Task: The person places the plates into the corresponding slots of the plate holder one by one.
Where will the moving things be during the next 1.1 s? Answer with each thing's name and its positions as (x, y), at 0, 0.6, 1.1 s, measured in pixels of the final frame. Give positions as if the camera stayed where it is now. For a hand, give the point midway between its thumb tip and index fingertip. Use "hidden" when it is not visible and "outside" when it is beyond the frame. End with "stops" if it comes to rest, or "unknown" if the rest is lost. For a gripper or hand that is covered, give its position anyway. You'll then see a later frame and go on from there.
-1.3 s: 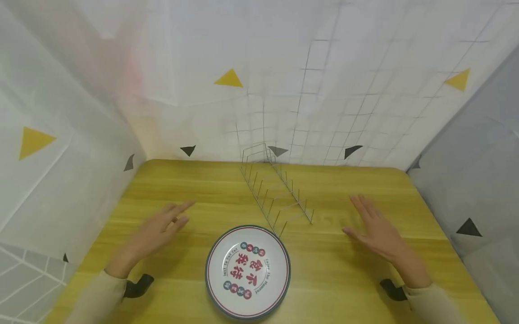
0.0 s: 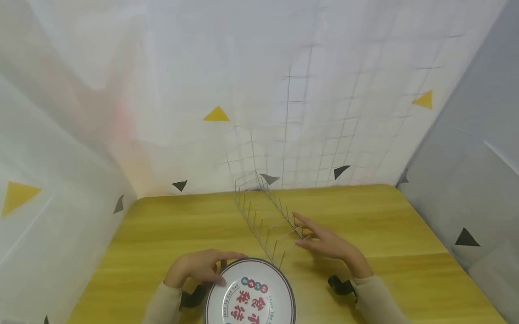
white plate with red Chinese characters: (250, 302) (247, 293) (251, 237)
left hand: (243, 270) (242, 258) (226, 223)

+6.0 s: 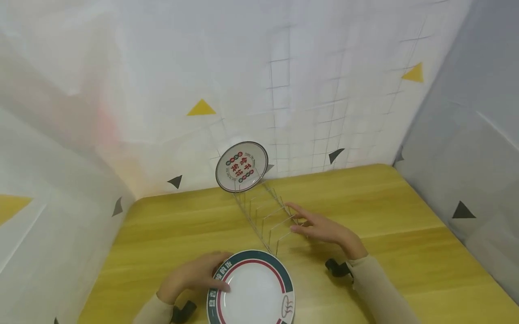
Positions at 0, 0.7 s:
plate with teal rim and red ring: (251, 293) (231, 285)
left hand: (239, 270) (223, 256)

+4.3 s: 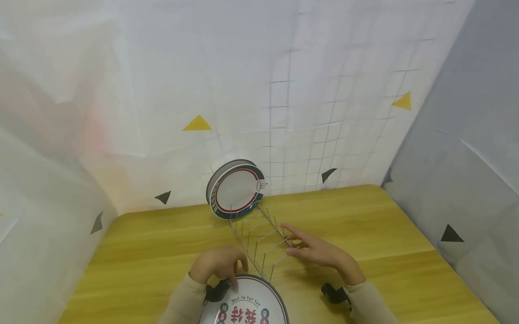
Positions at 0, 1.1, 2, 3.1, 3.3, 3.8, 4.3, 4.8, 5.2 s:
white plate with red Chinese characters: (244, 313) (261, 211) (224, 177) (229, 185) (224, 179) (231, 188) (237, 192) (240, 192) (229, 183)
left hand: (250, 280) (233, 212) (206, 192) (207, 193) (203, 192) (214, 196) (219, 197) (222, 197) (206, 193)

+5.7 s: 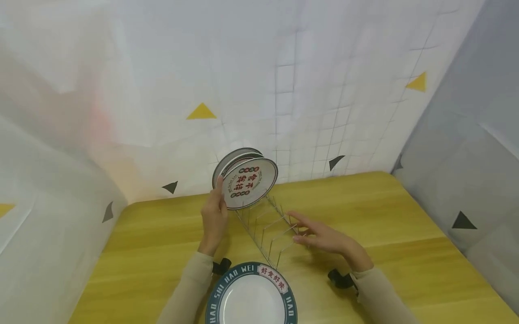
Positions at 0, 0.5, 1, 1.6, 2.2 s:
left hand: (226, 187) (232, 188) (232, 189) (255, 271) (261, 258)

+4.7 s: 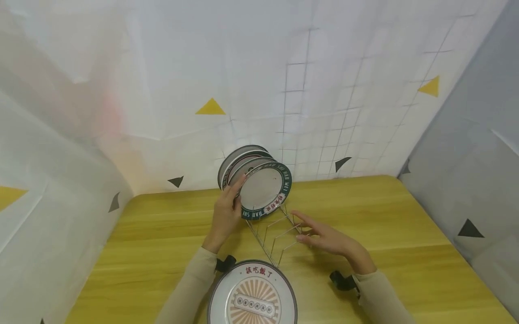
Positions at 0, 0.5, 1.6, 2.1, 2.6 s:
white plate with orange sunburst: (252, 304) (252, 304) (253, 304) (259, 294) (274, 191)
left hand: (246, 187) (246, 188) (256, 269) (262, 257) (243, 188)

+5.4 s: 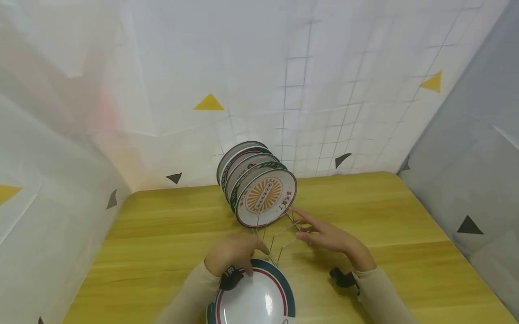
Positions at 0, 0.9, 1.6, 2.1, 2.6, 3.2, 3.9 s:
plate with teal rim and red ring: (251, 302) (275, 216) (263, 175) (275, 193) (276, 204) (275, 207) (274, 208)
left hand: (265, 266) (249, 200) (242, 179) (258, 189) (264, 198) (256, 205) (280, 239)

